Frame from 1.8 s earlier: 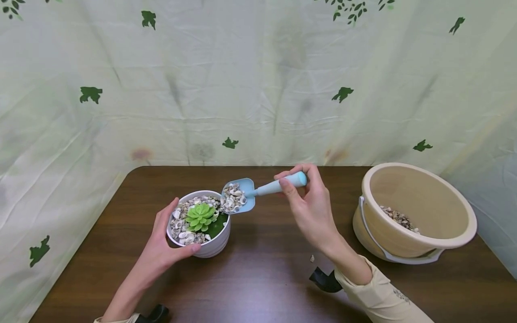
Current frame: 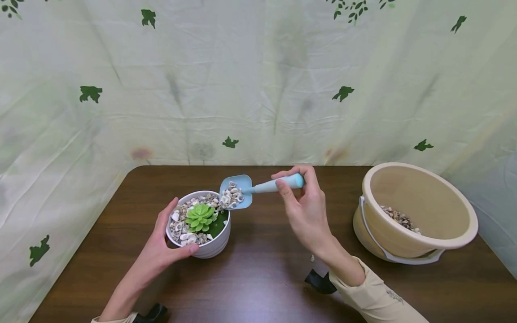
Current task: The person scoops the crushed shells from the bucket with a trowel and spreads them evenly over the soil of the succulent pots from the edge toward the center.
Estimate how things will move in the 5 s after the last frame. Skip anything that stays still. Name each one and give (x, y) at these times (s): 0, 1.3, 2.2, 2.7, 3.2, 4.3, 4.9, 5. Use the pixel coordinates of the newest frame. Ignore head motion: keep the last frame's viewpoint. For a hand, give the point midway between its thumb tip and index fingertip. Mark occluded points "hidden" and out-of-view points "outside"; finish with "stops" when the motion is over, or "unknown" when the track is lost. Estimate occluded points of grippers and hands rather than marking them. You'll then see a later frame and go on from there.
light blue trowel: (254, 189) (257, 190) (257, 189) (255, 191) (252, 193) (253, 194) (280, 183) (286, 182)
left hand: (180, 221) (181, 220) (181, 219) (182, 218) (181, 217) (181, 219) (171, 231) (169, 236)
right hand: (274, 180) (274, 183) (274, 182) (270, 188) (266, 196) (271, 200) (309, 180) (317, 178)

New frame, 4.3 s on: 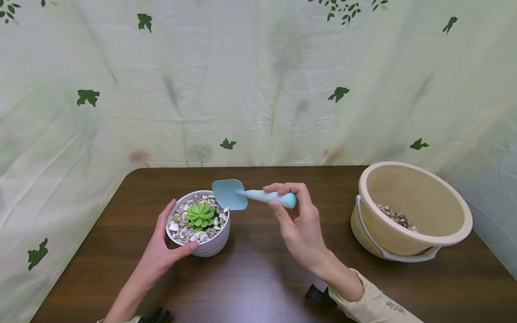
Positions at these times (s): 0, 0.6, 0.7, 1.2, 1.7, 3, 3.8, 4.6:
light blue trowel: (250, 194) (276, 183) (282, 182) (320, 183) (355, 178) (433, 175) (434, 182) (410, 195)
left hand: (178, 220) (168, 232) (166, 237) (176, 265) (216, 273) (287, 229) (347, 202) (371, 195)
right hand: (267, 200) (305, 180) (312, 178) (352, 172) (394, 169) (483, 169) (468, 163) (416, 177)

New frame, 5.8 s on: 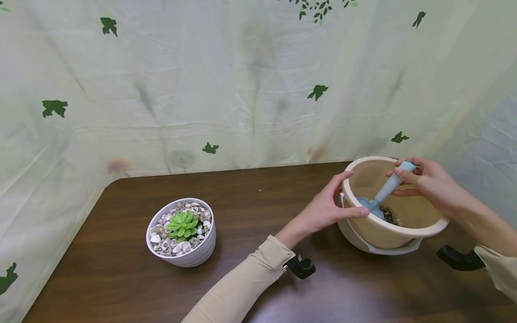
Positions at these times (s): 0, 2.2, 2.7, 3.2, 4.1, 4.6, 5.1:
light blue trowel: (382, 194) (406, 178) (391, 175) (375, 171) (351, 172) (342, 174) (331, 178)
left hand: (352, 191) (330, 208) (317, 221) (294, 237) (242, 271) (197, 288) (151, 274)
right hand: (387, 170) (447, 171) (431, 167) (416, 166) (393, 164) (384, 165) (369, 166)

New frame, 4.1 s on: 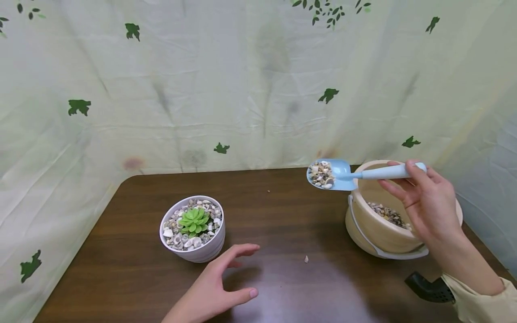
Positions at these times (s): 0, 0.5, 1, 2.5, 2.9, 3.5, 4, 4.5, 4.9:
light blue trowel: (360, 175) (352, 177) (340, 180) (279, 202) (269, 201) (260, 196) (251, 195) (249, 193) (246, 194)
left hand: (250, 268) (206, 282) (163, 267) (175, 225) stops
right hand: (403, 168) (394, 169) (379, 169) (310, 186) (299, 187) (286, 178) (274, 180) (270, 179) (267, 180)

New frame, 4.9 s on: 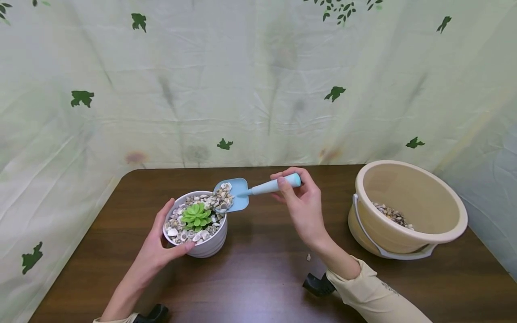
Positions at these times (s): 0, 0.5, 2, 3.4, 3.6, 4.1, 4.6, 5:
light blue trowel: (251, 191) (255, 192) (254, 195) (253, 195) (252, 195) (251, 197) (248, 203) (246, 196)
right hand: (272, 177) (275, 180) (272, 186) (268, 190) (267, 190) (264, 198) (257, 207) (256, 205)

